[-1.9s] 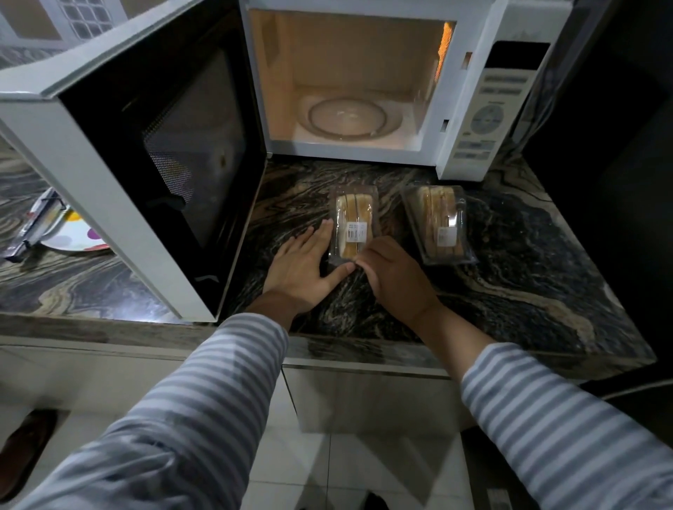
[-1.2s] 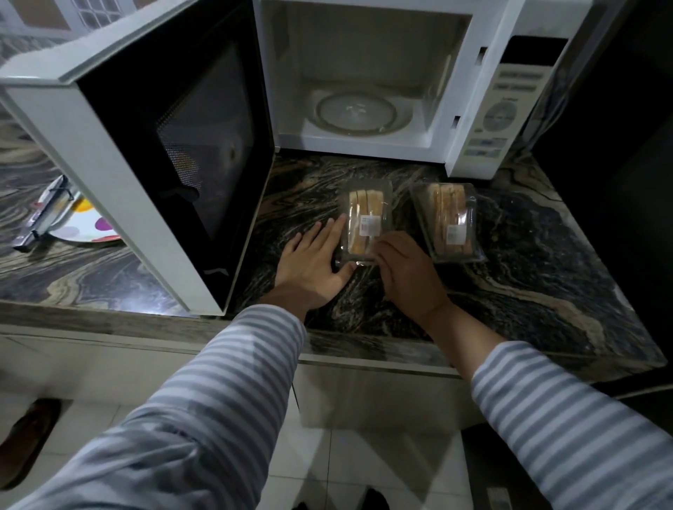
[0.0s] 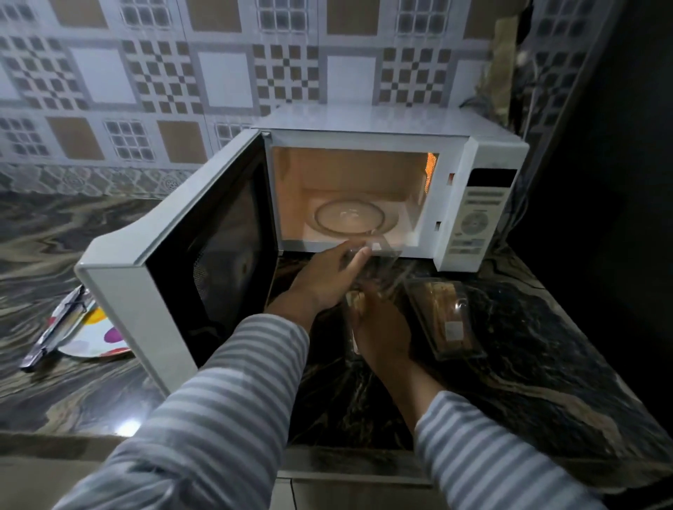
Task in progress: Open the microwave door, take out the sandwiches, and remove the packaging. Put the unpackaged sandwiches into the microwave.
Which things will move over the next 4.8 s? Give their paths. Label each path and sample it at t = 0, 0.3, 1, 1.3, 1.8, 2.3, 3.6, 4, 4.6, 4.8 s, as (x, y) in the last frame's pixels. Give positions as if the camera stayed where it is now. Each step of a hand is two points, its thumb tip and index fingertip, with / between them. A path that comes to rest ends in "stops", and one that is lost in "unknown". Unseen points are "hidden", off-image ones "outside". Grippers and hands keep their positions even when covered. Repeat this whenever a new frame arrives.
clear plastic sandwich box: (444, 319) (444, 319) (444, 319) (444, 319) (444, 319) hidden (445, 318) (459, 320) (481, 314) (478, 314)
white bread sandwich: (359, 310) (366, 301) (437, 355) (431, 296) (380, 211) (338, 202) stops
white bread sandwich: (445, 315) (445, 315) (445, 315) (445, 315) (445, 315) hidden (450, 320) (492, 332) (571, 328) (571, 328)
left hand: (368, 247)/(369, 242) (370, 253)/(366, 243) (368, 338)/(365, 298) (363, 325)/(350, 286) (333, 284)/(331, 265) (335, 289)/(330, 268) (380, 263)/(377, 248) (457, 297)/(442, 274) (493, 338)/(466, 285) (485, 351)/(458, 294)
right hand: (352, 297)/(357, 281) (365, 284)/(365, 282) (435, 326)/(443, 305) (432, 270)/(438, 257) (369, 194)/(372, 190) (330, 190)/(336, 187) (438, 278)/(434, 272) (466, 352)/(457, 339) (484, 353)/(481, 346) (488, 352)/(483, 345)

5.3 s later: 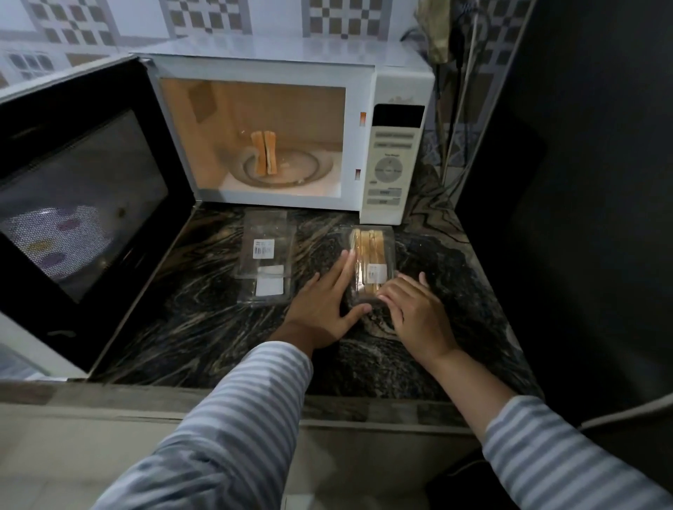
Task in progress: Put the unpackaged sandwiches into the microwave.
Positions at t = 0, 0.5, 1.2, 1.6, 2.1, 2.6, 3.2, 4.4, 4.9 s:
clear plastic sandwich box: (371, 262) (379, 267) (379, 226) (373, 254) (369, 263) stops
white bread sandwich: (370, 260) (370, 260) (353, 230) (381, 242) (457, 273) (370, 156) (284, 146) (284, 148) (294, 154)
left hand: (372, 304)/(353, 248) (374, 256)/(366, 215) (370, 204)/(371, 199) (369, 206)/(375, 204) (361, 293)/(373, 280) (346, 230)/(348, 210) (241, 220)/(247, 208) (245, 230)/(258, 216) (233, 235)/(245, 239)
right hand: (385, 293)/(382, 298) (420, 277)/(427, 254) (354, 250)/(362, 228) (390, 252)/(402, 222) (438, 258)/(456, 232) (351, 149)/(369, 126) (283, 145)/(303, 130) (291, 166)/(304, 152) (268, 235)/(288, 233)

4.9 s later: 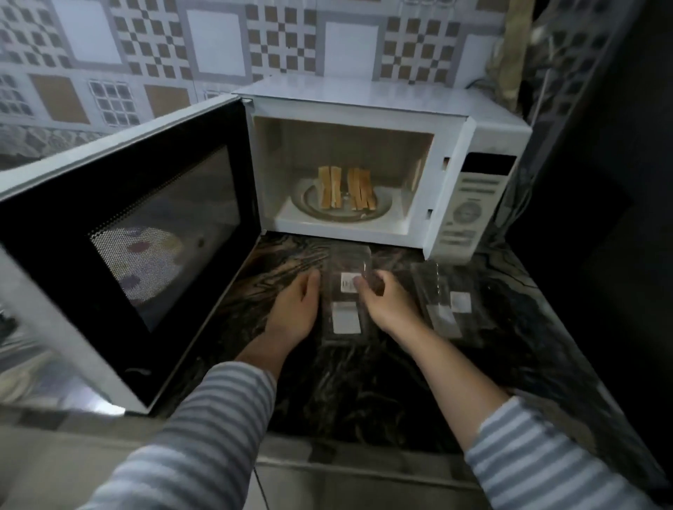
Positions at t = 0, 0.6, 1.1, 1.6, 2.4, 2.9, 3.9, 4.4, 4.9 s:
clear plastic sandwich box: (348, 297) (349, 315) (349, 312) (371, 304) (348, 315) (348, 315) (356, 298) (369, 158) (348, 22)
clear plastic sandwich box: (447, 303) (447, 303) (447, 303) (447, 300) (441, 323) (431, 334) (434, 321) (477, 170) (439, 22)
left hand: (316, 272)/(322, 275) (336, 344)/(329, 317) (342, 342)/(331, 316) (397, 287)/(389, 268) (436, 358)/(430, 336) (430, 372)/(417, 344) (383, 313)/(352, 259) (407, 173)/(364, 86) (375, 25)/outside
right hand: (354, 275)/(367, 272) (364, 350)/(367, 326) (370, 344)/(368, 319) (450, 305)/(445, 288) (470, 367)/(471, 336) (461, 376)/(465, 351) (417, 322)/(451, 277) (458, 164)/(517, 87) outside

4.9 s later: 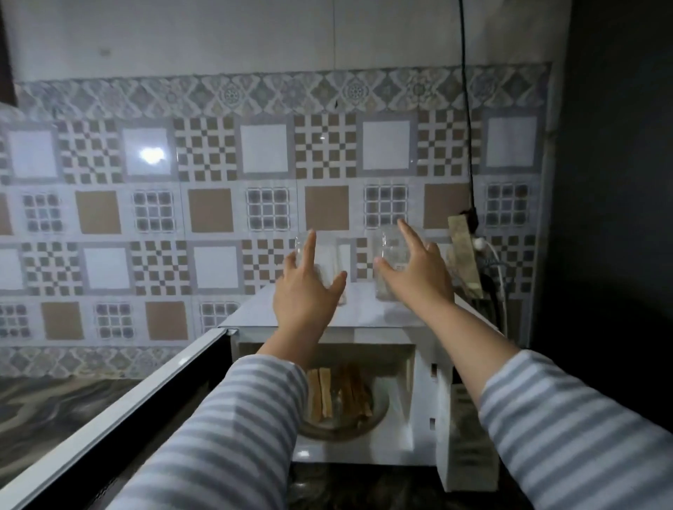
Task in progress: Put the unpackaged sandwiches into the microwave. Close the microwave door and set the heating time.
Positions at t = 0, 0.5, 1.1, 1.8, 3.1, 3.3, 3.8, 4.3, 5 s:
white microwave door with dark window: (142, 457) (142, 457) (142, 457) (142, 457) (222, 462) (236, 468) (281, 448) (308, 412) (307, 395)
clear plastic sandwich box: (321, 268) (319, 285) stops
clear plastic sandwich box: (394, 263) (368, 287) stops
left hand: (342, 270)/(308, 227) (334, 285)/(309, 254) (325, 305)/(306, 281) outside outside outside outside/(269, 425) (418, 457)/(369, 377) (445, 439)/(404, 381)
right hand: (379, 252)/(404, 214) (352, 276)/(370, 249) (357, 302)/(372, 274) outside outside outside outside/(326, 475) (441, 444)/(441, 363) (435, 402)/(446, 336)

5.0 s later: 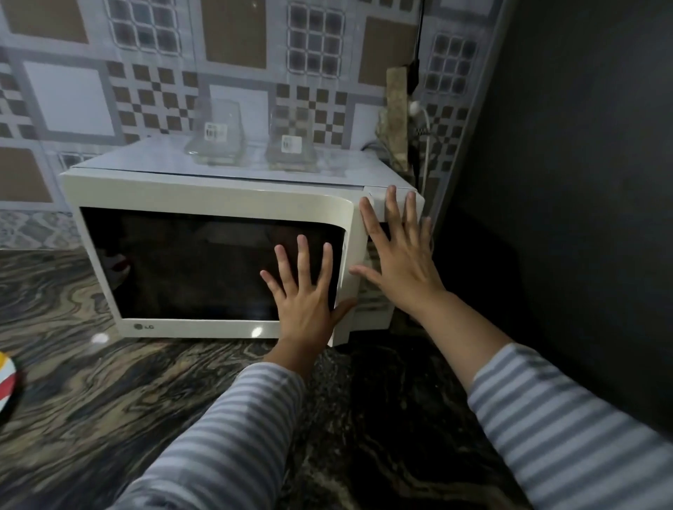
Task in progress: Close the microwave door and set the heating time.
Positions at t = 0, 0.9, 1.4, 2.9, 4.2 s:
left hand: (354, 294)/(321, 245) (362, 279)/(324, 231) (348, 321)/(325, 272) (342, 366)/(319, 334) (341, 367)/(319, 335)
right hand: (349, 262)/(369, 193) (342, 257)/(361, 192) (367, 302)/(379, 256) (370, 319)/(381, 282) (358, 369)/(361, 344)

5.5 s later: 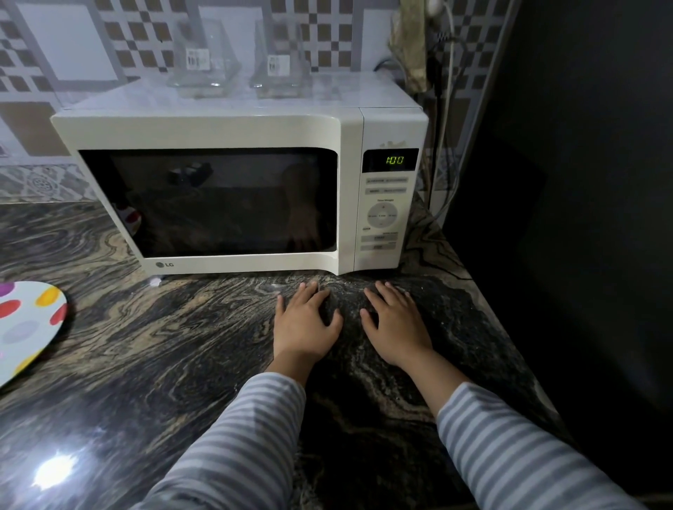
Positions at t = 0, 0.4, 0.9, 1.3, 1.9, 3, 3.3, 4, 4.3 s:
white microwave door with dark window: (216, 200) (216, 200) (216, 200) (216, 200) (215, 204) (219, 212) (217, 217) (181, 246) (97, 286)
left hand: (338, 307)/(326, 282) (337, 310)/(327, 282) (338, 308)/(329, 281) (337, 310)/(328, 281) (355, 207)/(325, 147) (352, 226)/(327, 149) (274, 131)/(256, 83) (236, 174)/(235, 126) (127, 228)/(145, 151)
right hand: (362, 306)/(367, 283) (371, 287)/(380, 254) (372, 270)/(383, 234) (368, 270)/(383, 230) (373, 183)/(393, 119) (371, 153)/(371, 100) (349, 146)/(352, 98) (282, 202)/(294, 130) (117, 260)/(130, 171)

